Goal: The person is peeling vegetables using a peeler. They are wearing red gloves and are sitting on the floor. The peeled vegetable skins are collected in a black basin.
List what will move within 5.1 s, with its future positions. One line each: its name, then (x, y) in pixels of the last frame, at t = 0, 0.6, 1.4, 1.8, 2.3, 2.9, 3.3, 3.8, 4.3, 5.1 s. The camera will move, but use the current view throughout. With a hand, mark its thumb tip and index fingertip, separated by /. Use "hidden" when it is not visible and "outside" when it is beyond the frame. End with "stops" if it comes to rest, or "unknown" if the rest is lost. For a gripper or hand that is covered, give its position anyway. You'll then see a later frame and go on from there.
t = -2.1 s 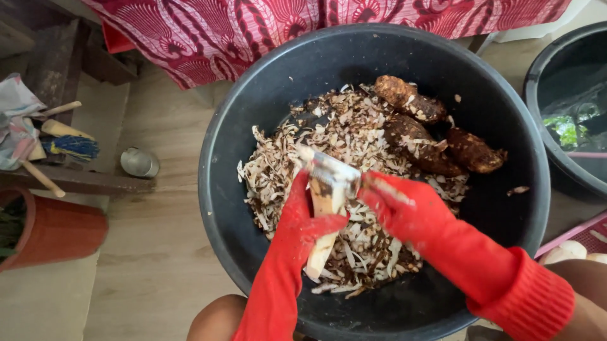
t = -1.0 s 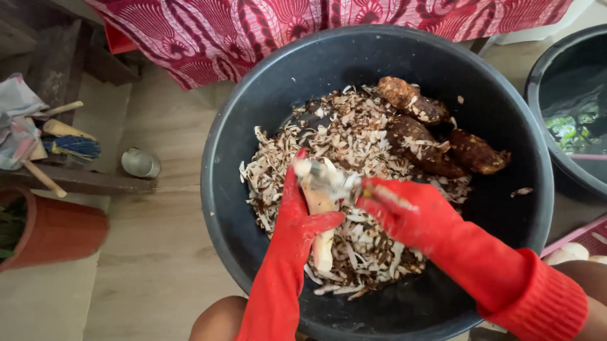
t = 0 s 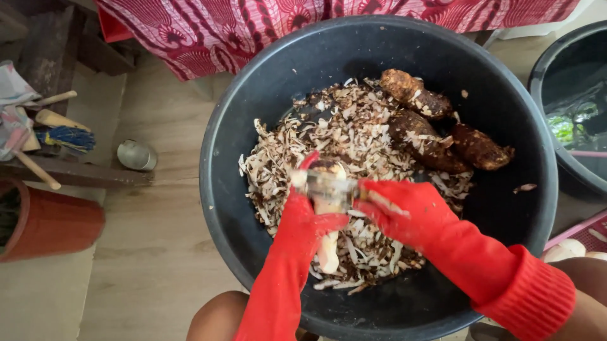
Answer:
metal peeler with yellow handle: (343, 189) (355, 155) (355, 162) (340, 187) (349, 154) (343, 171) (347, 161) (342, 167) (349, 169) (337, 190)
mostly peeled white tuber: (329, 214) (338, 223) (332, 214) (326, 215) (330, 219) (327, 215) (324, 213) (322, 212) (318, 207) (330, 212)
left hand: (351, 224)/(319, 159) (365, 231)/(339, 168) (344, 213)/(318, 159) (344, 212)/(319, 163) (348, 228)/(324, 161) (350, 221)/(321, 152) (343, 213)/(308, 153) (345, 215)/(322, 162) (345, 207)/(316, 148) (346, 218)/(309, 157)
right hand: (360, 204)/(363, 185) (371, 185)/(372, 165) (369, 191)/(370, 172) (358, 208)/(358, 186) (365, 176)/(366, 168) (366, 195)/(363, 176) (365, 192)/(367, 170) (361, 191)/(360, 169) (372, 193)/(373, 171) (355, 210)/(358, 190)

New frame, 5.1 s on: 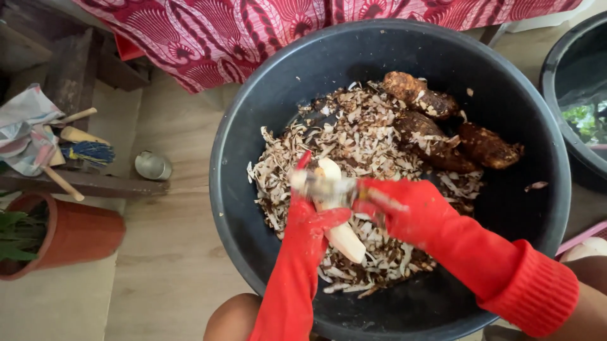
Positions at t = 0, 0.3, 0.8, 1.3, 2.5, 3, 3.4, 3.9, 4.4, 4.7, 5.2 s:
metal peeler with yellow handle: (343, 190) (374, 148) (365, 152) (350, 175) (354, 164) (344, 183) (349, 173) (350, 164) (349, 182) (358, 159) (360, 153)
mostly peeled white tuber: (336, 212) (356, 226) (348, 219) (328, 212) (329, 208) (330, 214) (321, 218) (324, 224) (328, 221) (331, 216) (332, 211)
left hand: (351, 217)/(314, 158) (372, 235)/(346, 162) (367, 233)/(337, 165) (349, 210)/(314, 160) (349, 221)/(322, 163) (348, 220)/(321, 164) (300, 176)/(318, 172) (316, 180)/(338, 184) (312, 206)/(333, 198) (302, 177)/(313, 175) (331, 194)/(321, 174)
right hand: (362, 210)/(364, 190) (382, 183)/(383, 164) (383, 172)/(380, 155) (370, 203)/(368, 184) (367, 185)/(369, 170) (363, 199)/(363, 180) (368, 195)/(369, 175) (372, 195)/(369, 183) (371, 207)/(367, 192) (382, 193)/(382, 180) (377, 178)/(383, 159)

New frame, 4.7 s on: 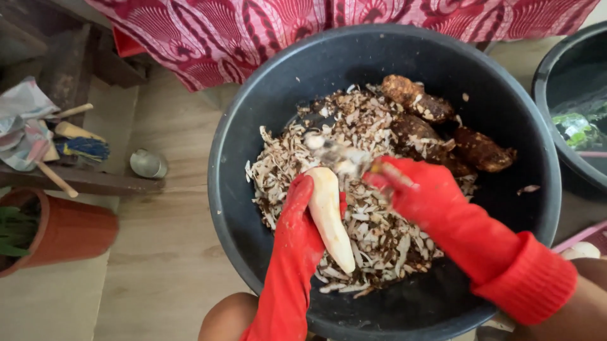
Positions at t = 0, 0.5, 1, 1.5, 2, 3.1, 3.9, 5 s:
metal peeler with yellow handle: (357, 161) (358, 156) (353, 157) (368, 173) (361, 171) outside (380, 160) (393, 168)
mostly peeled white tuber: (328, 218) (329, 213) (337, 210) (311, 207) (329, 195) outside outside hidden
long brown tuber: (417, 98) (417, 98) (417, 98) (417, 98) (417, 98) (417, 98) (417, 98) (324, 107)
left hand: (301, 178)/(311, 176) (329, 195)/(320, 175) (356, 219)/(334, 167) (296, 175)/(297, 168) (280, 165)/(292, 165) (348, 203)/(338, 184) (352, 150)/(343, 132) (346, 139)/(335, 111)
right hand: (380, 196)/(380, 182) (375, 180)/(382, 162) (381, 179)/(377, 173) (363, 193)/(371, 177) (344, 207)/(337, 204) outside (394, 182)/(398, 174) (402, 167)/(404, 176)

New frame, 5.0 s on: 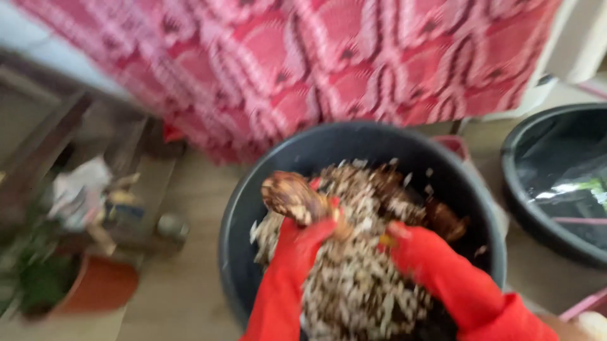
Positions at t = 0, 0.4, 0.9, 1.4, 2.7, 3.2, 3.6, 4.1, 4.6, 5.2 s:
metal peeler with yellow handle: (382, 239) (357, 218) (339, 213) (339, 255) (349, 246) (336, 250) (343, 230) (342, 227) (332, 250) (326, 270)
long brown tuber: (303, 203) (298, 227) (311, 293) (306, 270) (326, 282) (321, 291) (330, 302) (325, 299) (320, 289) (319, 288)
left hand: (328, 224)/(319, 196) (329, 228)/(309, 199) (332, 293)/(335, 262) (330, 287)/(314, 253) (303, 260)/(322, 253) (296, 257)/(329, 268) (308, 261)/(333, 273) (308, 262)/(330, 262) (297, 260)/(321, 267) (307, 266)/(320, 266)
right hand: (390, 238)/(394, 246) (365, 220)/(351, 231) (329, 239)/(329, 230) (357, 272)/(353, 250) (361, 258)/(366, 239) (354, 268)/(354, 254) (357, 250)/(359, 238) (353, 249)/(357, 242) (347, 265)/(354, 266) (341, 287)/(348, 279)

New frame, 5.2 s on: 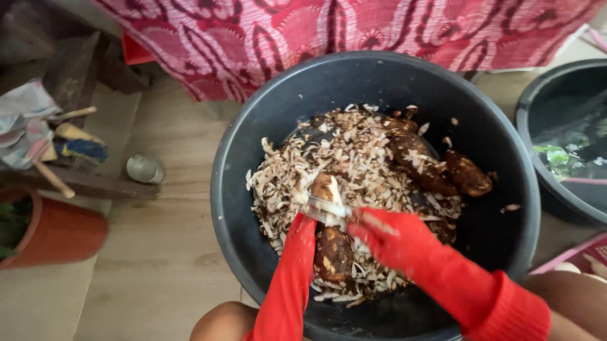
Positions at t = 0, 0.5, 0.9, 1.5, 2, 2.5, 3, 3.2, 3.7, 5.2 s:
metal peeler with yellow handle: (338, 213) (361, 174) (346, 176) (346, 188) (356, 172) (348, 173) (355, 192) (372, 190) (365, 187) (348, 167)
long brown tuber: (330, 229) (338, 233) (335, 238) (337, 237) (337, 230) (339, 233) (376, 278) (376, 278) (407, 260) (321, 216)
left hand: (318, 207)/(330, 210) (330, 205)/(334, 191) (328, 206)/(333, 192) (334, 204)/(334, 190) (326, 205)/(333, 190) (327, 200)/(334, 187) (356, 220)/(349, 206) (348, 277)/(385, 242) (403, 291)/(393, 257) (331, 227)/(326, 188)
right hand: (353, 230)/(359, 223) (374, 195)/(379, 182) (365, 196)/(367, 191) (363, 198)/(370, 207) (366, 185)/(371, 185) (362, 192)/(369, 185) (361, 202)/(372, 213) (377, 193)/(391, 196) (368, 198)/(381, 187) (366, 189)/(368, 182)

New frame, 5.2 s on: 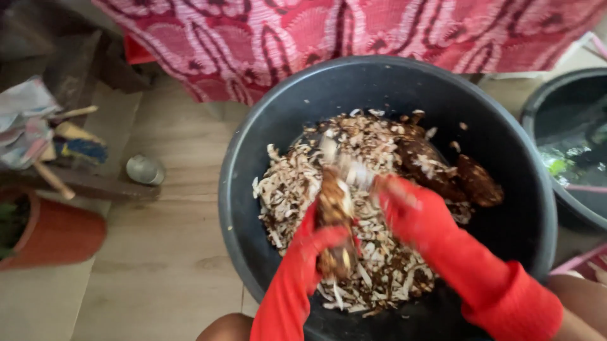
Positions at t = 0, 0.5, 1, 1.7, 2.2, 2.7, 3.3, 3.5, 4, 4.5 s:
metal peeler with yellow handle: (360, 174) (362, 184) (375, 162) (347, 211) (351, 208) (355, 185) (369, 166) (371, 163) (350, 215) (348, 198)
long brown tuber: (335, 224) (334, 216) (355, 237) (338, 203) (340, 204) (347, 207) (347, 223) (347, 225) (333, 211) (338, 214)
left hand: (347, 236)/(339, 195) (346, 233)/(340, 192) (355, 268)/(359, 206) (362, 235)/(343, 193) (366, 242)/(353, 210) (369, 239)/(347, 196) (362, 248)/(351, 201) (361, 252)/(354, 200) (351, 226)/(323, 193) (350, 225)/(338, 197)
right hand: (378, 197)/(380, 190) (382, 203)/(381, 188) (388, 177)/(392, 178) (361, 222)/(364, 207) (365, 214)/(367, 209) (368, 202)/(376, 198) (380, 185)/(384, 188) (394, 182)/(389, 179) (365, 233)/(365, 216) (359, 214)/(367, 212)

